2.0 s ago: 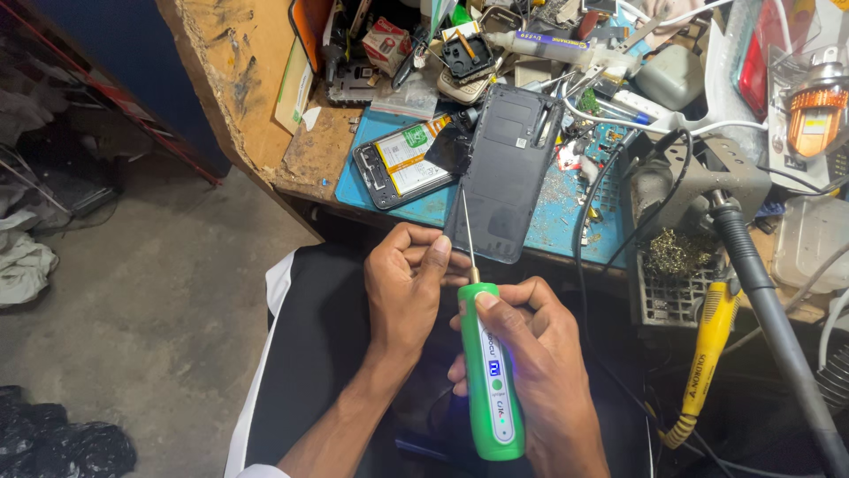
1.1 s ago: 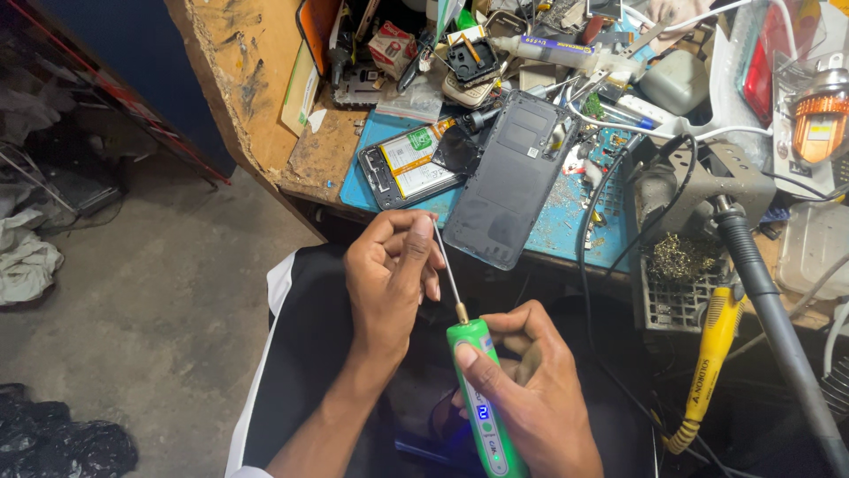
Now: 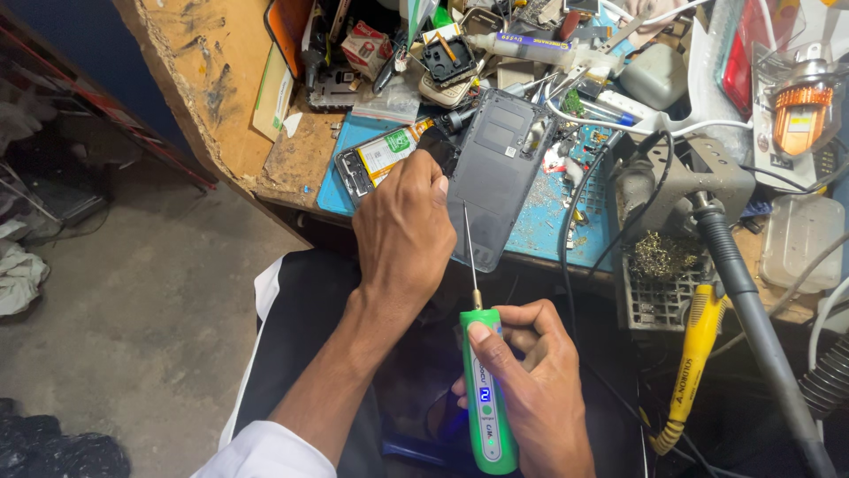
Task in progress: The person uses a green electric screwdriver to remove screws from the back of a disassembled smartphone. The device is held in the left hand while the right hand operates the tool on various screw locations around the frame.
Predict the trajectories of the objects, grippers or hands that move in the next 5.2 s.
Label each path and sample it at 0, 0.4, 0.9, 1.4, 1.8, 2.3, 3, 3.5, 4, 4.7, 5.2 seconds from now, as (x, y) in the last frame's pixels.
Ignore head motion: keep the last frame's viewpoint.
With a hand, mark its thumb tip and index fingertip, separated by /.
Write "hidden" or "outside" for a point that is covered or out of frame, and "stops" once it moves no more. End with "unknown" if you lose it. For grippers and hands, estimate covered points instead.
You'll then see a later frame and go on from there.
green electric screwdriver: (487, 386) (488, 387) (489, 388) (494, 395) (484, 406) (485, 406) (481, 403) (482, 402) (485, 405) (483, 394) (480, 383)
left hand: (447, 181)/(433, 189) (434, 164)/(424, 177) (420, 256)/(400, 228) (439, 241)/(432, 217) stops
right hand: (476, 327)/(490, 315) (480, 325)/(491, 322) (480, 325)/(492, 324) (486, 331)/(493, 329) (473, 346)/(477, 333) (474, 344)/(477, 334) (469, 340)/(473, 337) (469, 338)/(473, 337) (471, 343)/(476, 335) (470, 326)/(475, 331) (470, 313)/(474, 317)

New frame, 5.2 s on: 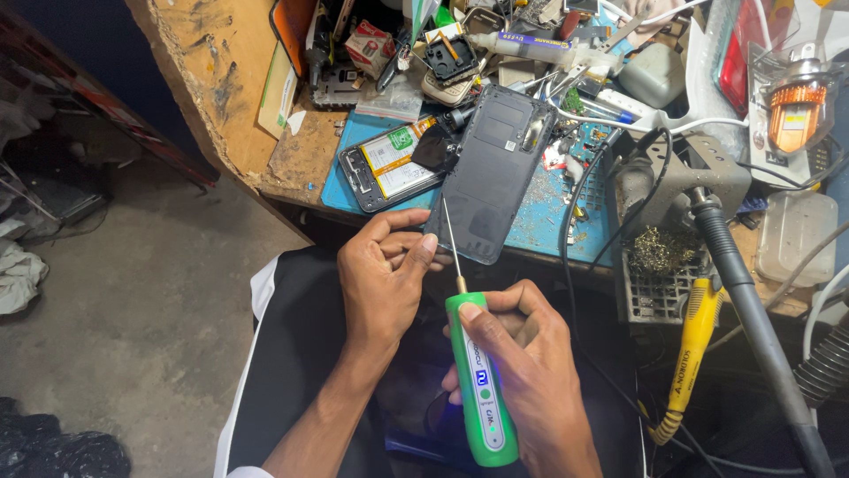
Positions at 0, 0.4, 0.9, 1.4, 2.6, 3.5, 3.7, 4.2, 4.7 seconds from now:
right hand: (469, 305)/(473, 310) (468, 296)/(472, 300) (467, 288)/(473, 293) (467, 295)/(471, 299) (469, 311)/(474, 311) (466, 288)/(472, 293) (468, 285)/(471, 293) (466, 295)/(470, 299) (465, 321)/(470, 326)

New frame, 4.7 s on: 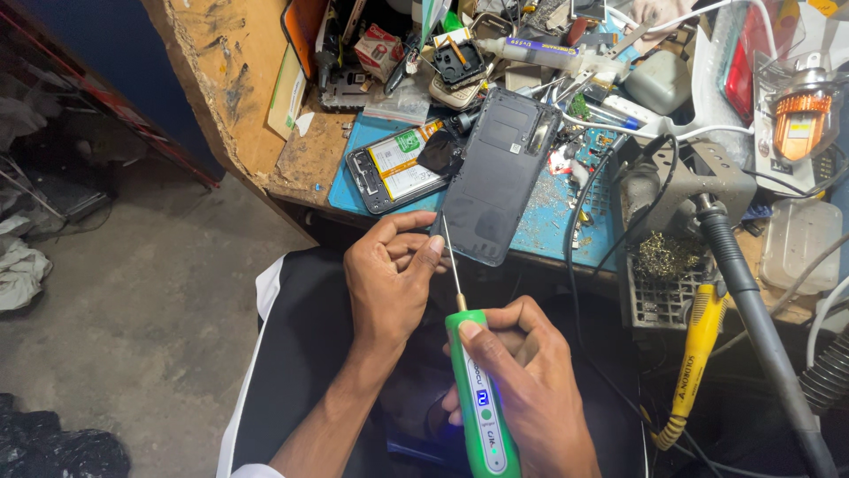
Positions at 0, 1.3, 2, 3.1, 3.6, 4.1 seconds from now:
green electric screwdriver: (480, 393) (483, 382) (473, 404) (493, 397) (496, 392) (517, 382)
left hand: (442, 241)/(433, 217) (439, 236)/(435, 216) (414, 215)/(419, 220) (420, 228)/(411, 220) (400, 228)/(401, 237) (357, 190)/(371, 214)
right hand: (470, 323)/(474, 328) (472, 315)/(482, 315) (449, 357)/(472, 330) (456, 367)/(482, 340) (459, 375)/(482, 346) (501, 345)/(524, 321)

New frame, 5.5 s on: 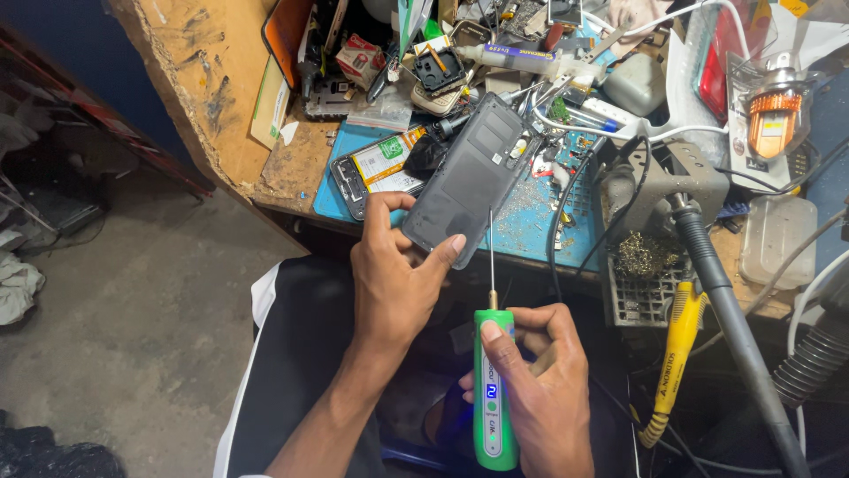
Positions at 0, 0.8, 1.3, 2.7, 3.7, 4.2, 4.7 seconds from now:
green electric screwdriver: (495, 385) (491, 416) (495, 422) (472, 425) (463, 405) stops
left hand: (458, 239)/(417, 208) (446, 227)/(423, 194) (448, 229)/(425, 202) (459, 230)/(434, 215) stops
right hand: (486, 325)/(504, 322) (485, 350)/(487, 337) (486, 346)/(499, 339) (486, 352)/(486, 350) (479, 335)/(477, 340) stops

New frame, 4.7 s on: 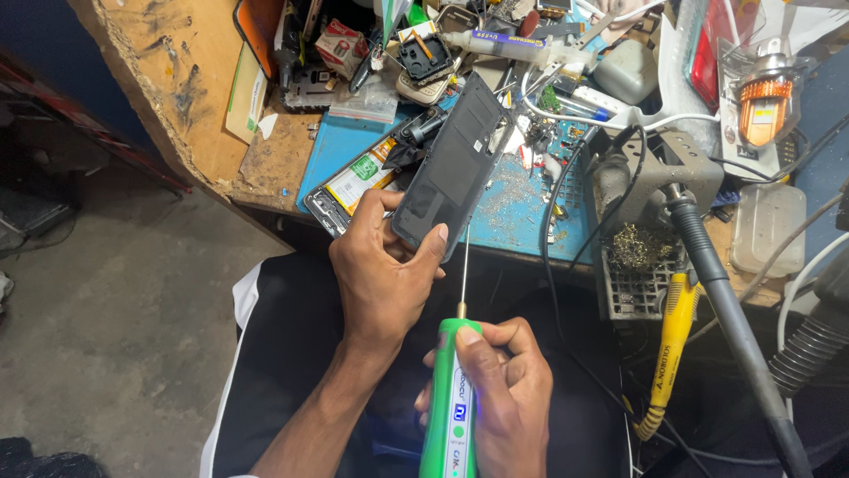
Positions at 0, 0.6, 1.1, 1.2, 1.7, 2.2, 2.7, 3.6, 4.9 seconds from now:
green electric screwdriver: (452, 405) (449, 404) (449, 404) (450, 404) (467, 401) (475, 391) (481, 383) (509, 361) (525, 340)
dark gray phone back cover: (452, 165) (453, 164) (451, 166) (451, 166) (453, 167) (459, 173) (463, 188) (459, 207) (458, 207)
left hand: (443, 224)/(419, 206) (444, 225)/(418, 206) (444, 225)/(418, 206) (444, 225)/(418, 207) (443, 225)/(412, 192) (428, 224)/(410, 214) (418, 229)/(398, 204) (432, 237)/(418, 189) (432, 236)/(418, 190)
right hand: (468, 332)/(464, 338) (461, 332)/(468, 336) (460, 333)/(467, 336) (460, 331)/(465, 335) (480, 334)/(492, 325) (473, 332)/(491, 317) (471, 326)/(490, 307) (485, 304)/(501, 282) (494, 282)/(505, 268)

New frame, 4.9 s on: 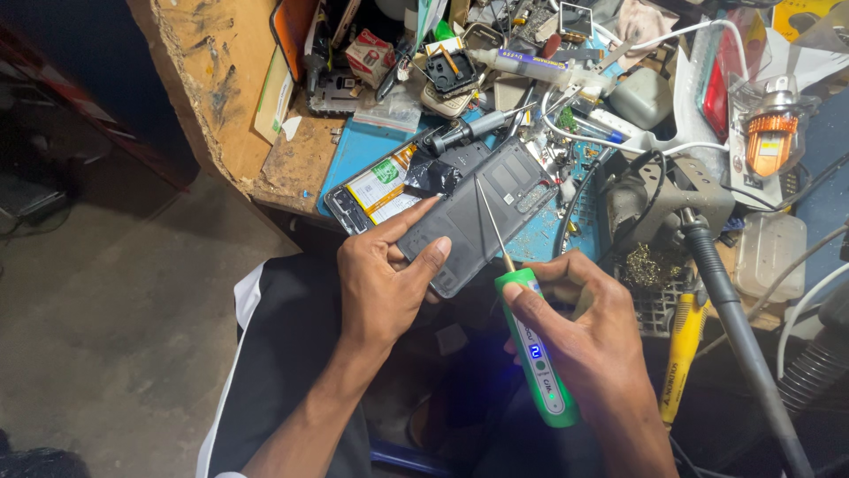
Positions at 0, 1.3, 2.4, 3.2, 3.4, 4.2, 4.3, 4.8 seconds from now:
green electric screwdriver: (536, 345) (537, 328) (539, 313) (541, 304) (540, 303) (547, 311) (547, 312) (541, 299)
right hand: (510, 288)/(517, 277) (512, 269)/(523, 263) (518, 252)/(529, 251) (524, 240)/(537, 246) (524, 238)/(536, 245) (537, 245)/(544, 252) (537, 245)/(544, 252) (525, 231)/(537, 238)

